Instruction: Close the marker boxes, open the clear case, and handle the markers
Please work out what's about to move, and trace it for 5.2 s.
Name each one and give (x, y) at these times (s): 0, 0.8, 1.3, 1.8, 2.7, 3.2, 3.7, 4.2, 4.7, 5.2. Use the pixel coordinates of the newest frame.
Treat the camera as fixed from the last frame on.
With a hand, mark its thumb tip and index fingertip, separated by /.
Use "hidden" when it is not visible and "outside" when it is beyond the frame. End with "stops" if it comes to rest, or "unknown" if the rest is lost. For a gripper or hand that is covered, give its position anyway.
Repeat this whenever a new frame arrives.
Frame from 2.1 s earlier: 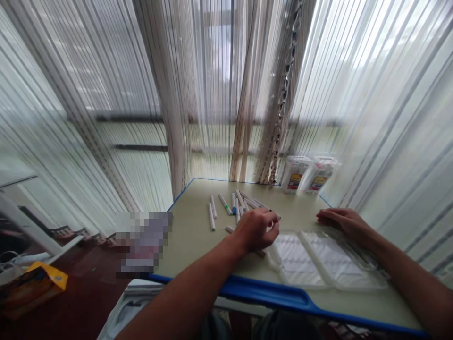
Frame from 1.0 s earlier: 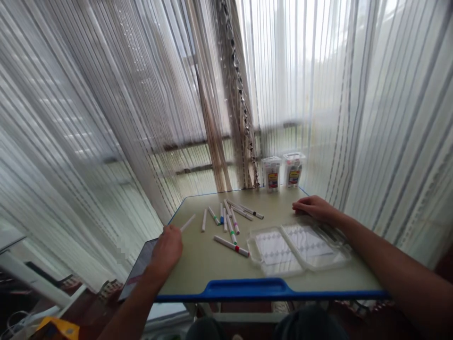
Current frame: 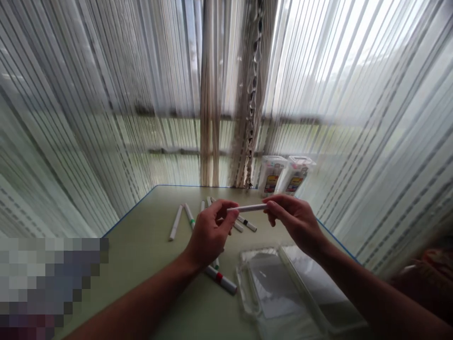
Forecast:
white marker with mint-green end: (247, 208) (244, 208) (250, 220) (253, 221) (247, 212) (247, 212) (252, 221) (248, 217) (247, 213) (250, 215)
left hand: (239, 212)/(238, 210) (236, 209)/(236, 206) (248, 221)/(251, 219) (244, 215)/(249, 217) (230, 204)/(235, 207) (229, 203)/(234, 205) (248, 220)/(253, 218) (243, 213)/(247, 214) (235, 208)/(240, 208) (233, 207)/(238, 209)
right hand: (268, 204)/(264, 204) (264, 210)/(261, 206) (253, 224)/(254, 224) (253, 224)/(253, 224) (268, 214)/(256, 208) (265, 215)/(257, 208) (254, 226)/(255, 221) (256, 221)/(253, 219) (261, 219)/(253, 210) (271, 221)/(255, 212)

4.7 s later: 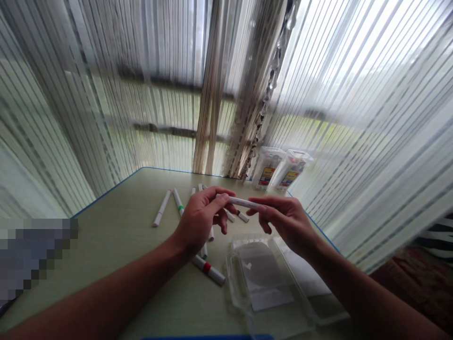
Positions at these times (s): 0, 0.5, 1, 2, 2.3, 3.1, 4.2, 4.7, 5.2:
left hand: (231, 195)/(235, 196) (229, 195)/(233, 197) (228, 195)/(233, 197) (237, 198)/(235, 198) (235, 197)/(233, 198) (246, 211)/(243, 202) (222, 191)/(230, 193) (220, 195)/(232, 194) (229, 196)/(229, 195)
right hand: (258, 209)/(249, 199) (268, 213)/(252, 201) (270, 212)/(253, 200) (260, 207)/(256, 196) (256, 209)/(253, 198) (254, 209)/(251, 201) (263, 201)/(255, 195) (265, 198)/(256, 195) (259, 207)/(254, 196)

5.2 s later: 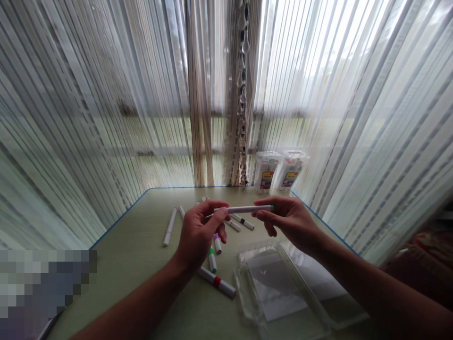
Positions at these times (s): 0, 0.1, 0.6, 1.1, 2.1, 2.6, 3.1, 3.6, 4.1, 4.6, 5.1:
left hand: (228, 209)/(229, 207) (228, 209)/(229, 208) (239, 217)/(237, 213) (239, 216)/(238, 213) (224, 208)/(234, 204) (230, 209)/(233, 206) (244, 221)/(237, 220) (244, 221)/(238, 221) (230, 207)/(231, 202) stops
right hand: (258, 216)/(253, 205) (258, 215)/(253, 205) (258, 214)/(255, 213) (260, 211)/(253, 206) (269, 195)/(261, 201) (267, 198)/(259, 200) (257, 217)/(259, 213) (260, 213)/(256, 209) (269, 193)/(261, 195) (267, 197)/(261, 199) (265, 201)/(261, 201)

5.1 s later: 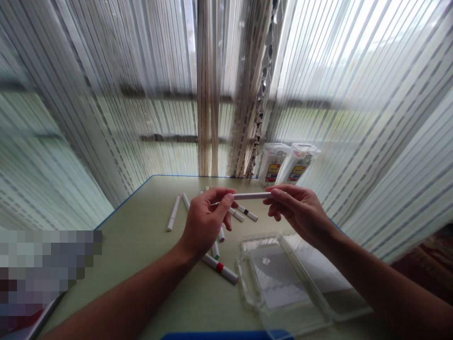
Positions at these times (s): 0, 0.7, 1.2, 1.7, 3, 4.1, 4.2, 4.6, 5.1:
white marker with mint-green end: (252, 195) (259, 206) (254, 216) (247, 202) (256, 212) (251, 198) (251, 197) (250, 196) (249, 207)
left hand: (235, 195)/(236, 194) (249, 209)/(241, 209) (256, 217)/(251, 218) (243, 202)/(241, 205) (254, 213)/(252, 213) (239, 197)/(242, 197) (237, 195)/(241, 196) (237, 195)/(239, 193) (249, 209)/(249, 201)
right hand: (273, 192)/(268, 192) (264, 207)/(262, 204) (257, 223)/(255, 217) (272, 196)/(265, 195) (260, 212)/(257, 211) (269, 194)/(263, 195) (269, 192)/(263, 194) (269, 193)/(261, 194) (253, 220)/(248, 218)

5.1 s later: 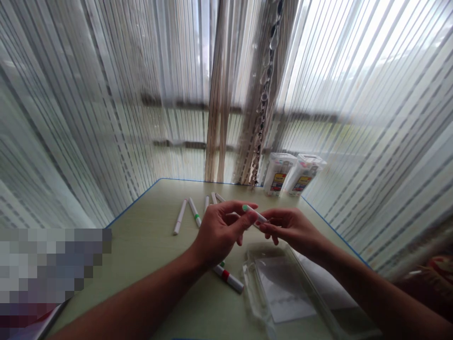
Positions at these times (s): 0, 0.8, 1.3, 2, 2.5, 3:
white marker with mint-green end: (257, 215) (262, 213) (264, 224) (261, 227) (258, 231) (263, 239)
left hand: (258, 217)/(257, 209) (257, 220)/(254, 219) (259, 227)/(258, 226) (260, 229)/(260, 228) (261, 234)/(262, 228) (264, 238)/(263, 236)
right hand: (260, 228)/(254, 226) (276, 205)/(270, 205) (275, 205)/(265, 207) (269, 210)/(263, 217) (265, 216)/(261, 231) (261, 225)/(268, 244)

